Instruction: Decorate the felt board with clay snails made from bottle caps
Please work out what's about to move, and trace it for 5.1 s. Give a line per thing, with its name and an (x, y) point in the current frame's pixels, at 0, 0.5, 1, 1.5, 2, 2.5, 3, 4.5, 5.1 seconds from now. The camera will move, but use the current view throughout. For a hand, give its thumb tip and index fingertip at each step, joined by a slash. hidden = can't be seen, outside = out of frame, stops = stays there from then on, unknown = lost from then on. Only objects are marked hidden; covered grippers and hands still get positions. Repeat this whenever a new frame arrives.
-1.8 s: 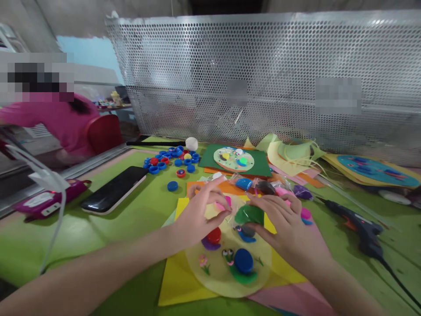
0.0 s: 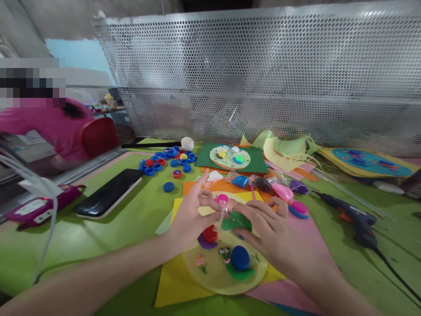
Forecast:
green clay in clear plastic bag: (236, 221) (244, 211) (253, 201) (265, 209) hidden hidden hidden hidden hidden
left hand: (228, 209)/(207, 171) (218, 191)/(203, 172) (217, 194)/(209, 175) (220, 198)/(213, 177) (228, 209)/(222, 183) (230, 234)/(236, 193) (253, 284)/(261, 220) (256, 284)/(267, 227) (256, 278)/(268, 223)
right hand: (240, 225)/(233, 208) (249, 214)/(243, 195) (254, 205)/(253, 184) (266, 203)/(268, 190) (238, 231)/(239, 203) (243, 231)/(238, 202) (240, 232)/(235, 201) (248, 229)/(234, 205) (246, 234)/(230, 206)

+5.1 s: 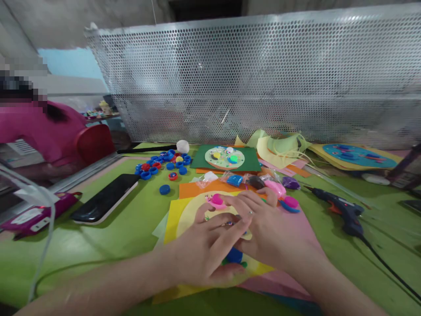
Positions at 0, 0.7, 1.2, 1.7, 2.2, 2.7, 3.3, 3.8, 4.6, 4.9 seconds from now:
left hand: (246, 268)/(254, 216) (233, 234)/(221, 185) (234, 237)/(224, 194) (234, 230)/(225, 197) (225, 245)/(232, 198) (231, 257)/(239, 206) (231, 255)/(237, 202) (238, 252)/(230, 195) (238, 248)/(230, 201) (238, 244)/(231, 202)
right hand: (238, 229)/(223, 203) (236, 229)/(230, 201) (236, 233)/(229, 201) (230, 236)/(228, 208) (236, 234)/(229, 207) (237, 237)/(226, 208) (238, 238)/(228, 208) (240, 238)/(229, 204) (238, 250)/(228, 220) (234, 248)/(226, 217)

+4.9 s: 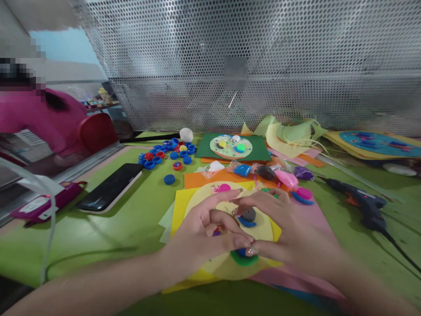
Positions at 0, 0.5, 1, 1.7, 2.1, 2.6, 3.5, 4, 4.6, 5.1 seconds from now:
left hand: (253, 240)/(242, 194) (243, 218)/(229, 188) (244, 217)/(231, 192) (208, 176)/(214, 159) (209, 191)/(220, 170) (210, 195)/(222, 174) (212, 206)/(229, 178) (214, 208)/(232, 180) (217, 213)/(239, 184) (218, 213)/(238, 181)
right hand: (245, 241)/(235, 209) (251, 230)/(245, 218) (252, 224)/(248, 225) (237, 207)/(232, 210) (228, 206)/(228, 208) (232, 205)/(229, 208) (233, 206)/(231, 208) (232, 205)/(229, 207) stops

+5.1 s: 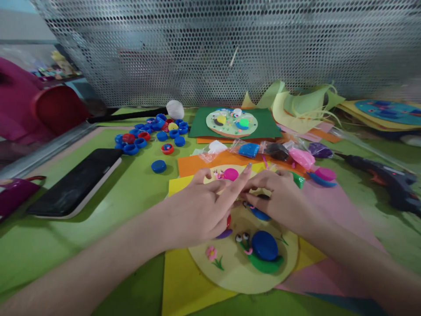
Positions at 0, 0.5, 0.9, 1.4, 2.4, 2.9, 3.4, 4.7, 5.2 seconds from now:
green clay in clear plastic bag: (298, 180) (298, 180) (298, 180) (298, 180) (298, 180) (298, 180) (298, 180) (298, 180) (277, 174)
left hand: (226, 207)/(257, 165) (223, 206)/(254, 164) (223, 208)/(253, 167) (219, 201)/(251, 159) (222, 204)/(250, 162) (220, 201)/(248, 162) (221, 204)/(253, 164) (220, 197)/(246, 154) (227, 189)/(238, 162)
right hand: (245, 194)/(237, 193) (244, 194)/(237, 192) (248, 193)/(241, 192) (252, 194)/(230, 191) (257, 195)/(244, 200) (258, 196)/(237, 190) (257, 194)/(241, 194) (291, 163)/(283, 153) (274, 181)/(266, 154)

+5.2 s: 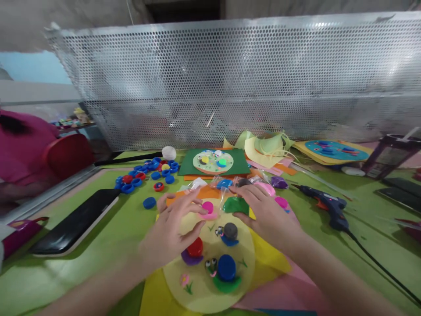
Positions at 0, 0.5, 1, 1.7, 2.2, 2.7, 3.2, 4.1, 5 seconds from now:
green clay in clear plastic bag: (236, 206) (224, 218) (219, 226) (219, 222) (216, 224) (218, 223) (241, 196) hidden hidden
left hand: (199, 219)/(205, 199) (202, 215)/(207, 198) (208, 220)/(189, 176) (208, 217)/(192, 179) (207, 216)/(188, 179) (207, 218)/(190, 181) (196, 202)/(191, 183) (211, 223)/(208, 200) (214, 249)/(215, 199)
right hand: (237, 211)/(230, 191) (231, 221)/(220, 208) (225, 228)/(213, 211) (227, 224)/(216, 210) (223, 226)/(214, 214) (226, 225)/(217, 212) (242, 202)/(239, 185) (224, 228)/(221, 209) (217, 234)/(212, 215)

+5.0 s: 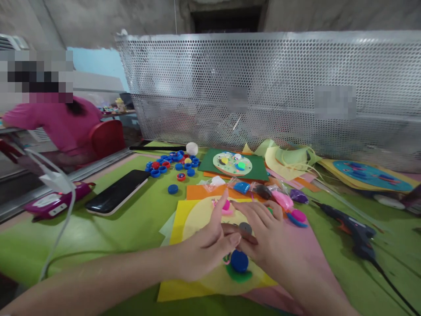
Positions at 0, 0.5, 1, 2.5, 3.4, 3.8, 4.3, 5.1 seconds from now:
left hand: (244, 232)/(240, 194) (249, 277)/(250, 207) (253, 287)/(265, 233) (255, 287)/(256, 214) (260, 297)/(269, 229) (255, 277)/(259, 211) (254, 287)/(266, 221) (243, 220)/(236, 202)
right hand: (238, 225)/(235, 208) (240, 235)/(234, 215) (246, 231)/(234, 210) (235, 237)/(241, 231) (240, 236)/(235, 225) (242, 231)/(240, 222) (236, 235)/(233, 223) (239, 242)/(234, 230)

